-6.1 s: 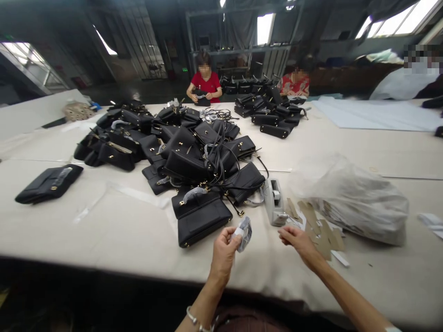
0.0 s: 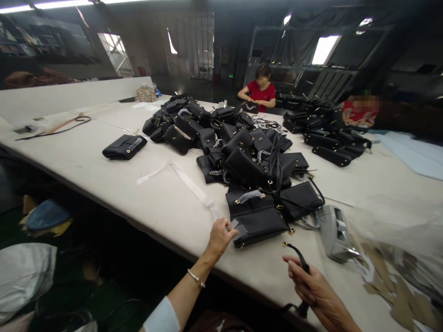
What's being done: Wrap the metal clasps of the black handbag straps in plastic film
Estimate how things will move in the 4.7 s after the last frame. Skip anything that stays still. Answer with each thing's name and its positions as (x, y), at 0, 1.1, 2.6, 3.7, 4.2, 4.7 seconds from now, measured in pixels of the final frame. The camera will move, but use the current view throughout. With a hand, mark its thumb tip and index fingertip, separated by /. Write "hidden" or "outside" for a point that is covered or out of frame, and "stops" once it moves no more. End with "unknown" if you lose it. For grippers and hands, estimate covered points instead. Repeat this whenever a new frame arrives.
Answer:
black strap with gold clasps: (305, 272) (263, 255) (241, 278) (254, 275) (255, 272) (258, 273)
translucent plastic film sleeve: (228, 224) (218, 253) (203, 274) (194, 256) stops
left hand: (234, 231)/(230, 231) (246, 259)/(242, 264) (199, 258)/(216, 272) (237, 268)/(234, 270) (242, 257)/(242, 266) (242, 265)/(243, 267)
right hand: (290, 260)/(283, 259) (248, 247)/(258, 259) (241, 278)/(247, 309) (260, 279)/(275, 295) (258, 277)/(265, 286) (264, 277)/(271, 292)

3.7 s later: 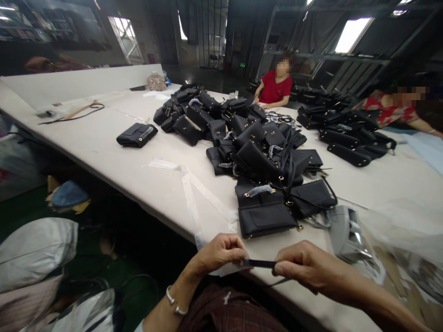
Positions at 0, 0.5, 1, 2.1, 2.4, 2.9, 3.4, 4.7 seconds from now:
black strap with gold clasps: (267, 265) (267, 262) (269, 263) (265, 255) (246, 264) (265, 261) (287, 269) outside
translucent plastic film sleeve: (206, 242) (204, 242) (204, 242) (232, 268) (237, 267) (250, 259) (264, 260) outside
left hand: (249, 256)/(245, 258) (254, 247)/(253, 255) (253, 254)/(253, 256) (184, 273)/(188, 263) (237, 266)/(238, 270) (254, 266)/(252, 260) (268, 263)/(268, 267) outside
right hand: (273, 269)/(287, 284) (270, 266)/(276, 276) (276, 267)/(282, 282) (264, 255)/(261, 258) (248, 268)/(249, 272) (271, 261)/(277, 272) (299, 282)/(288, 279) outside

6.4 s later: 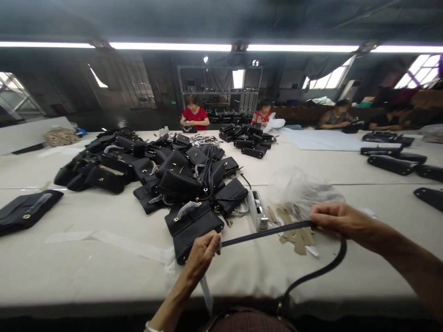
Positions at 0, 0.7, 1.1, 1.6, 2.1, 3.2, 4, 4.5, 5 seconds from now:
black strap with gold clasps: (284, 229) (282, 184) (268, 202) (268, 207) (255, 232) (262, 226) (268, 208) (260, 223) (269, 209)
translucent plastic film sleeve: (206, 288) (224, 264) (242, 264) (244, 252) (253, 248) (257, 231) (268, 208) (259, 222) (263, 207)
left hand: (224, 233)/(222, 250) (231, 197)/(225, 212) (268, 189)/(267, 209) (264, 199)/(263, 217) (271, 201)/(265, 209) (251, 236)/(248, 232) (265, 229)/(265, 236) (257, 214)/(257, 228) (268, 224)/(267, 219)
right hand: (303, 216)/(312, 231) (314, 170)/(323, 177) (269, 199)/(285, 200) (276, 208)/(286, 210) (270, 206)/(278, 219) (266, 231)/(267, 233) (264, 217)/(260, 212) (265, 208)/(252, 232) (275, 188)/(265, 208)

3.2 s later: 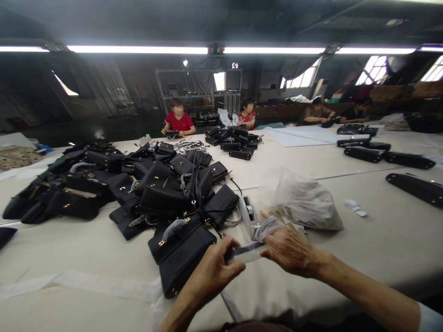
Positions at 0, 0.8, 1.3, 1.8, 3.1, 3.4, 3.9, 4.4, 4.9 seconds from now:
black strap with gold clasps: (255, 245) (259, 225) (252, 248) (260, 230) (250, 236) (256, 216) (255, 230) (266, 279) outside
translucent plastic film sleeve: (251, 253) (259, 225) (250, 246) (253, 227) (250, 236) (256, 216) (255, 230) (266, 279) outside
left hand: (243, 261)/(241, 256) (258, 256)/(260, 260) (248, 236)/(249, 249) (261, 245)/(259, 236) (230, 230)/(243, 237) (261, 246)/(264, 247) (245, 247)/(240, 246) (259, 276)/(249, 275) outside
right hand: (260, 250)/(261, 252) (256, 237)/(251, 230) (255, 230)/(243, 261) (263, 208)/(255, 234) (256, 208)/(240, 227) (259, 213)/(243, 204) (247, 258)/(254, 252) (256, 264)/(266, 300) outside

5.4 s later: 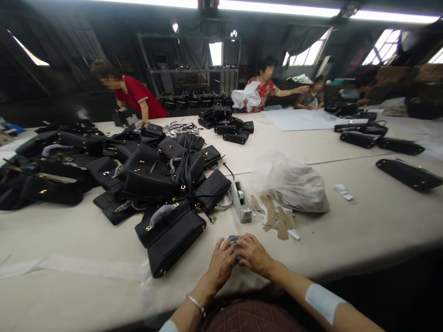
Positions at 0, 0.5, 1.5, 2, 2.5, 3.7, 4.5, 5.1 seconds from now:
black strap with gold clasps: (233, 245) (229, 243) (232, 247) (231, 245) (208, 249) (209, 221) (224, 216) (231, 218)
translucent plastic film sleeve: (233, 245) (229, 243) (232, 247) (231, 245) (208, 249) (209, 221) (224, 216) (231, 218)
brown paper strip: hidden hidden hidden hidden (271, 211) (273, 221) (233, 214) (222, 217)
left hand: (239, 257)/(240, 257) (233, 257)/(235, 257) (232, 256)/(234, 260) (228, 256)/(233, 257) (211, 260)/(210, 261) (209, 227)/(206, 232) (218, 223)/(216, 225) (228, 229)/(228, 227)
right hand: (239, 264)/(236, 256) (236, 261)/(233, 257) (252, 201)/(254, 203) (269, 200)/(269, 200) (272, 206)/(273, 208) (268, 220)/(270, 220) (227, 223)/(232, 231) (228, 230)/(226, 229)

